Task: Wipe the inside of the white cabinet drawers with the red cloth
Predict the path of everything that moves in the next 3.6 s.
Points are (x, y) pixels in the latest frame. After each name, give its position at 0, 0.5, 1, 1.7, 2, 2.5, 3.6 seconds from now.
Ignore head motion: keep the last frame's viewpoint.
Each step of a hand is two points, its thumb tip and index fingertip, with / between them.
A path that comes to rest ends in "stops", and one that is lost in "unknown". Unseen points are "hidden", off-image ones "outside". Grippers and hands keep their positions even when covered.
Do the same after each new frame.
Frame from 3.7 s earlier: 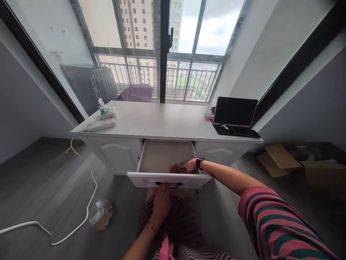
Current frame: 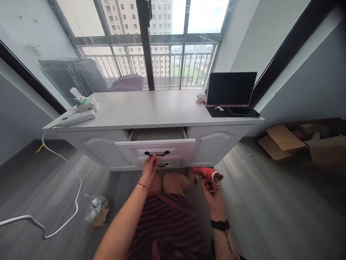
red patterned cloth: (208, 176) (208, 184) (186, 207) (160, 212) (155, 218) (164, 219) hidden
white drawer with black handle: (157, 152) (157, 145) (158, 139) stops
right hand: (211, 178)/(211, 173) (211, 185)/(212, 183) (189, 210)/(188, 209) (179, 201)/(176, 193) (169, 203)/(168, 198) (167, 211)/(162, 209) unknown

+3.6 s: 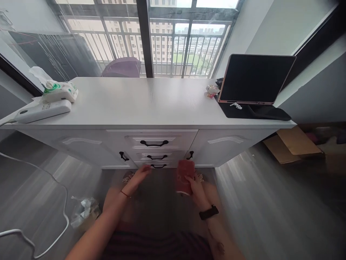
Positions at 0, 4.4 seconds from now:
white drawer with black handle: (157, 156) (153, 181)
left hand: (152, 171)/(150, 167) (157, 185)/(154, 181)

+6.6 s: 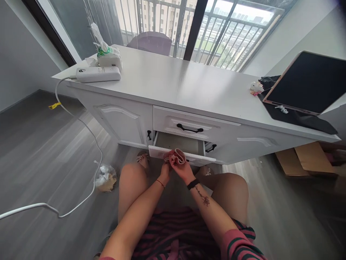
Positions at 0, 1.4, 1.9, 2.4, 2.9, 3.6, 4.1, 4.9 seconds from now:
red patterned cloth: (176, 157) hidden (199, 214) (197, 234) (198, 240) (191, 229) (167, 178) (153, 176)
white drawer with black handle: (181, 159) (181, 142) stops
left hand: (174, 158)/(174, 157) (199, 166)/(202, 163) (203, 227)/(197, 211) (199, 239)/(189, 209) (193, 239)/(184, 208) (188, 224)/(181, 203) (160, 170)/(165, 162) (152, 175)/(153, 166)

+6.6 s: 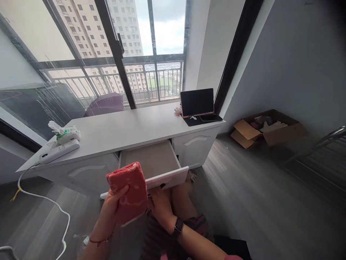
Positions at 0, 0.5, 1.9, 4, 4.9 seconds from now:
red patterned cloth: (129, 192) (167, 167) (156, 166) (128, 173) (144, 186)
left hand: (128, 186)/(126, 181) (167, 172)/(166, 173) (154, 171)/(155, 170) (121, 179)/(122, 176) (152, 192)/(148, 188)
right hand: (151, 199)/(146, 192) (153, 200)/(147, 191) (155, 200)/(148, 194) (171, 187)/(166, 181) (185, 172)/(180, 170)

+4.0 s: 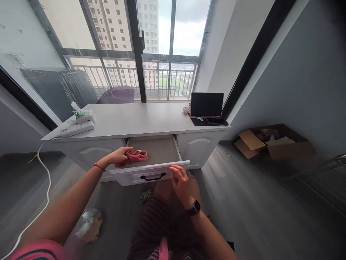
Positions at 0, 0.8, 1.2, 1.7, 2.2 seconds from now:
red patterned cloth: (135, 156) (147, 170) (172, 171) (153, 181) (120, 181)
left hand: (128, 160)/(130, 158) (154, 177)/(151, 172) (178, 180)/(182, 174) (157, 189)/(163, 185) (125, 185)/(128, 179)
right hand: (173, 174)/(169, 168) (186, 164)/(182, 162) stops

